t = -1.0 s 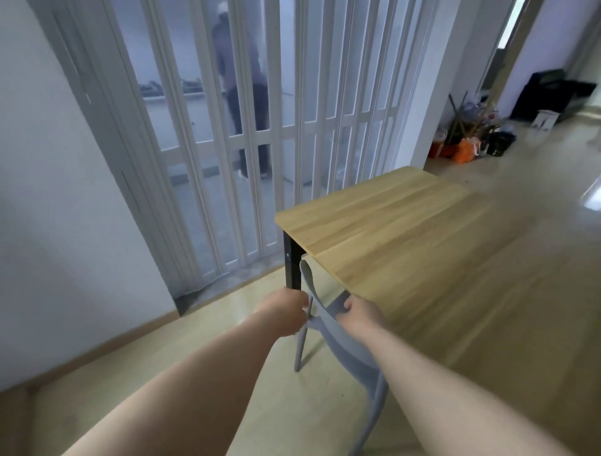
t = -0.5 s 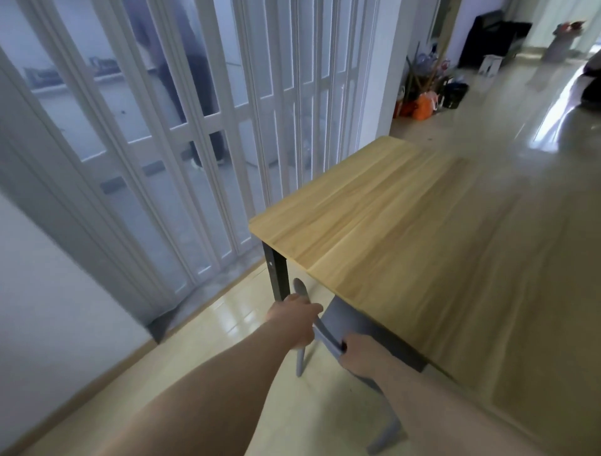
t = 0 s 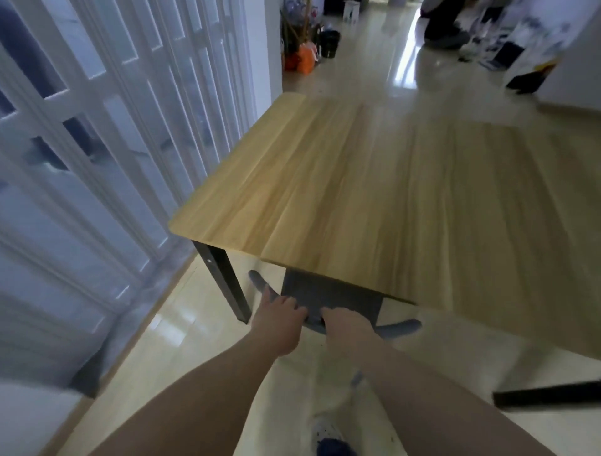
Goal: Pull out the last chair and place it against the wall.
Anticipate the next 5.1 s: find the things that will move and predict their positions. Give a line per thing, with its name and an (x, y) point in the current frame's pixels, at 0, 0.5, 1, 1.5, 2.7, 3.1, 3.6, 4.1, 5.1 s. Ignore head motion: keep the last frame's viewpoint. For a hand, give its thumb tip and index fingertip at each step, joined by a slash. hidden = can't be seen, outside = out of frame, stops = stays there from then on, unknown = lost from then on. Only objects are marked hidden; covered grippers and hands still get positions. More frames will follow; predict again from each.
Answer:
gray plastic chair: (324, 296) (323, 314) (333, 371) outside outside outside outside outside outside
left hand: (291, 326)/(299, 310) (308, 344)/(305, 338) (327, 435)/(328, 437) outside outside outside outside outside outside
right hand: (327, 322)/(324, 315) (341, 347)/(337, 337) (388, 402)/(373, 394) outside outside outside outside outside outside

